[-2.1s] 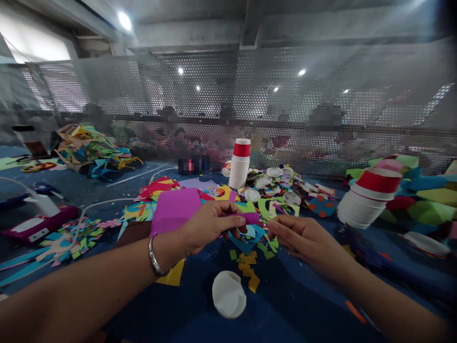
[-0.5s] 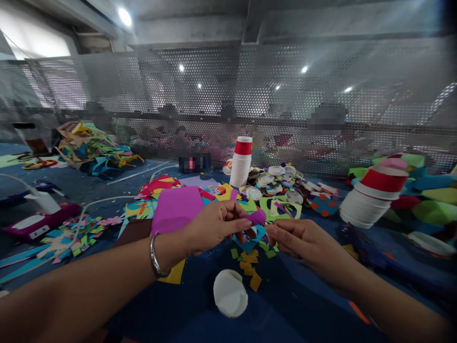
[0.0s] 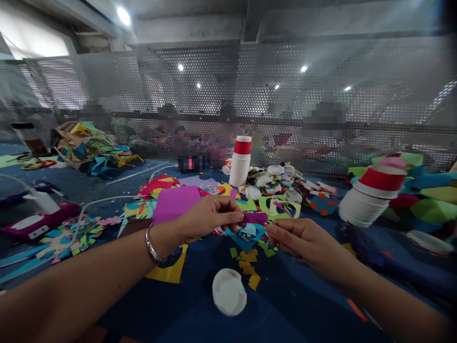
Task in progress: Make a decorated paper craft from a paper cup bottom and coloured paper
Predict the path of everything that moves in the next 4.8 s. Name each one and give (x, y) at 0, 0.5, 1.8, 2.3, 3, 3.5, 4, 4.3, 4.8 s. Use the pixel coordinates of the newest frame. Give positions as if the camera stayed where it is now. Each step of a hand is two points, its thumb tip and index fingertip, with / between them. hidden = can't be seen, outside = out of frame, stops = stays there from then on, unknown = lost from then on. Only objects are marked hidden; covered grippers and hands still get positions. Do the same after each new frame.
purple paper strip: (251, 218) (248, 221) (238, 226) (240, 224) (240, 225) (241, 211) (249, 218) (242, 207) (245, 218)
small thread snips: hidden hidden hidden hidden hidden hidden (272, 227) (284, 219) (276, 224)
left hand: (247, 217)/(242, 222) (247, 220)/(245, 224) (251, 231)/(246, 235) (255, 231)/(251, 233) (255, 237)/(251, 239) (246, 212)/(242, 216) (259, 221)/(252, 224) (249, 210)/(243, 211) (251, 228)/(250, 221)
right hand: (266, 225)/(276, 249) (261, 230)/(277, 253) (256, 242)/(269, 262) (257, 240)/(273, 259) (255, 245)/(276, 261) (260, 229)/(279, 245) (256, 227)/(263, 238) (267, 219)/(273, 227) (263, 224)/(268, 232)

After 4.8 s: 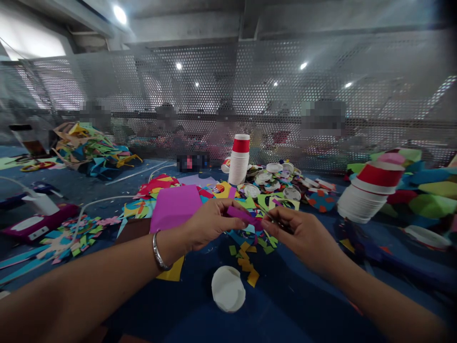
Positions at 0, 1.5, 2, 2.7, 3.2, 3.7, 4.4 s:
purple paper strip: (243, 216) (248, 215) (260, 237) (259, 244) (257, 225) (264, 230) (259, 232)
small thread snips: (274, 221) (261, 216) hidden hidden hidden hidden hidden
left hand: (250, 226)/(248, 219) (253, 212)/(247, 221) (273, 235)/(260, 241) (270, 237)/(252, 241) (262, 227)/(256, 227) (268, 237)/(263, 238) (265, 239)/(254, 232)
right hand: (261, 222)/(267, 230) (264, 214)/(263, 227) (261, 219)/(269, 238) (263, 215)/(274, 235) (262, 215)/(273, 235) (263, 216)/(274, 237) (265, 212)/(278, 233)

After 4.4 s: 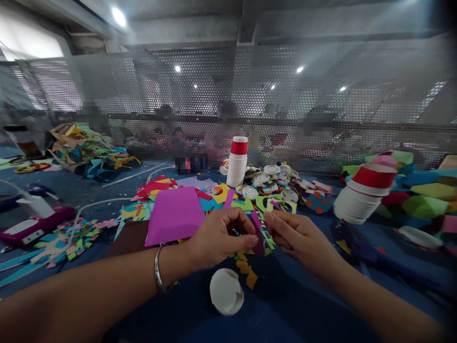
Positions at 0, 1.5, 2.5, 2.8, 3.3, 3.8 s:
purple paper strip: (257, 233) (240, 213) (241, 216) (242, 217) (258, 251) (273, 299)
small thread snips: hidden (263, 220) (258, 223) (259, 223) (275, 231) (295, 245)
left hand: (263, 240)/(252, 234) (248, 217)/(243, 214) (257, 224)/(253, 220) (259, 225)/(254, 222) (266, 254)/(257, 238) (267, 281)/(271, 260)
right hand: (263, 214)/(276, 235) (258, 221)/(265, 237) (256, 224)/(270, 245) (258, 223)/(274, 245) (265, 234)/(289, 247) (278, 246)/(301, 258)

